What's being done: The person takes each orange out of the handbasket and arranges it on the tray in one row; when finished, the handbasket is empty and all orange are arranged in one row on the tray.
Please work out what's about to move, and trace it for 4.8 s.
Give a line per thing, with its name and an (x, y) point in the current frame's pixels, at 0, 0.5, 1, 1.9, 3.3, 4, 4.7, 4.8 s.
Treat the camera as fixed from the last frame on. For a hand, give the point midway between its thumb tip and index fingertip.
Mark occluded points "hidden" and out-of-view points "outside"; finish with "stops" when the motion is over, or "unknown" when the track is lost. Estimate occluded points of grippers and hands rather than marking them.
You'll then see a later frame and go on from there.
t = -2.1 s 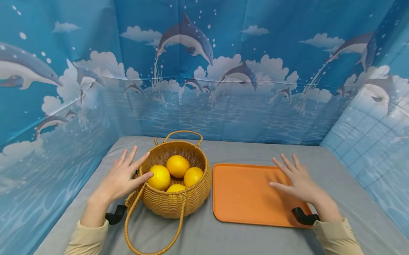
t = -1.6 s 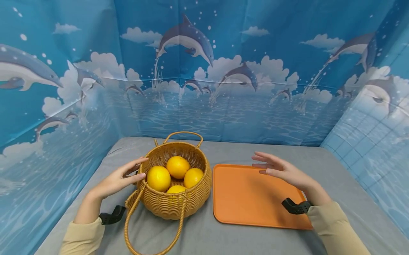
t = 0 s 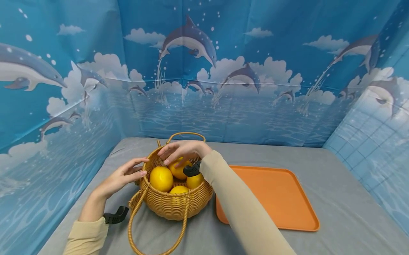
right hand: (168, 158) (164, 171) (165, 175) (166, 181) (166, 182) (166, 182) (166, 179) (166, 178)

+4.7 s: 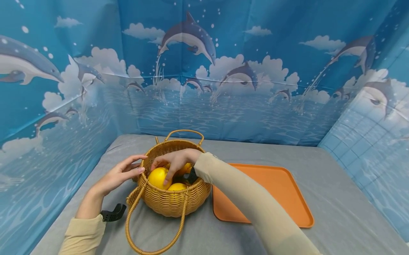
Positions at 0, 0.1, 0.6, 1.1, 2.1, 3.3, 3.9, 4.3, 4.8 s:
orange: (159, 179) (160, 178) (164, 166) (176, 143) (229, 150) (227, 163) (221, 165) stops
right hand: (164, 176) (164, 175) (171, 160) (187, 138) (241, 149) (233, 160) (228, 162) stops

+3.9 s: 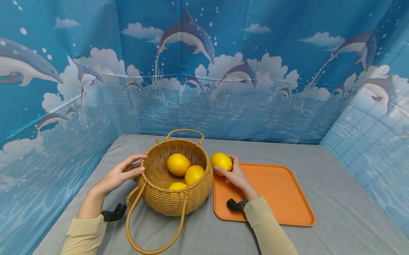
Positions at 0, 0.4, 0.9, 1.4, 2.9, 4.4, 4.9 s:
right hand: (228, 161) (228, 161) (227, 162) (228, 161) (233, 150) (171, 155) (173, 158)

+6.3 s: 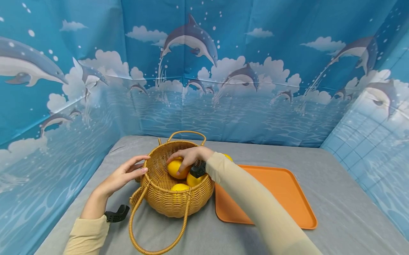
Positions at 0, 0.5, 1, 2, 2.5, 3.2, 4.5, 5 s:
orange: (178, 169) (178, 169) (176, 171) (171, 177) (171, 177) (171, 175) (172, 173) (169, 162)
right hand: (179, 168) (180, 169) (179, 169) (177, 173) (176, 172) (175, 171) (177, 171) (175, 159)

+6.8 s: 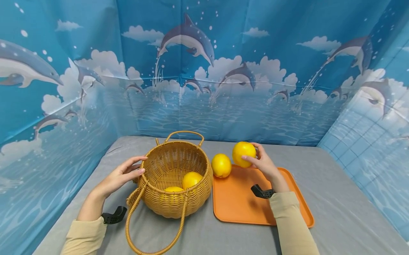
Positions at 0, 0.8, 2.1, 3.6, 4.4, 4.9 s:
orange: (244, 154) (243, 164) stops
right hand: (252, 150) (251, 160) (248, 163) (239, 146) (193, 141) (179, 150)

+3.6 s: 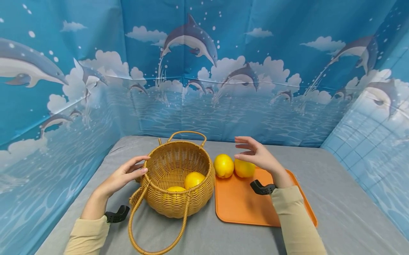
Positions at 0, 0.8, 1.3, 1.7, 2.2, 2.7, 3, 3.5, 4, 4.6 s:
right hand: (242, 147) (195, 141) (181, 150) (176, 161) (177, 175) (184, 181) (184, 181) (183, 181) (181, 178) (187, 181)

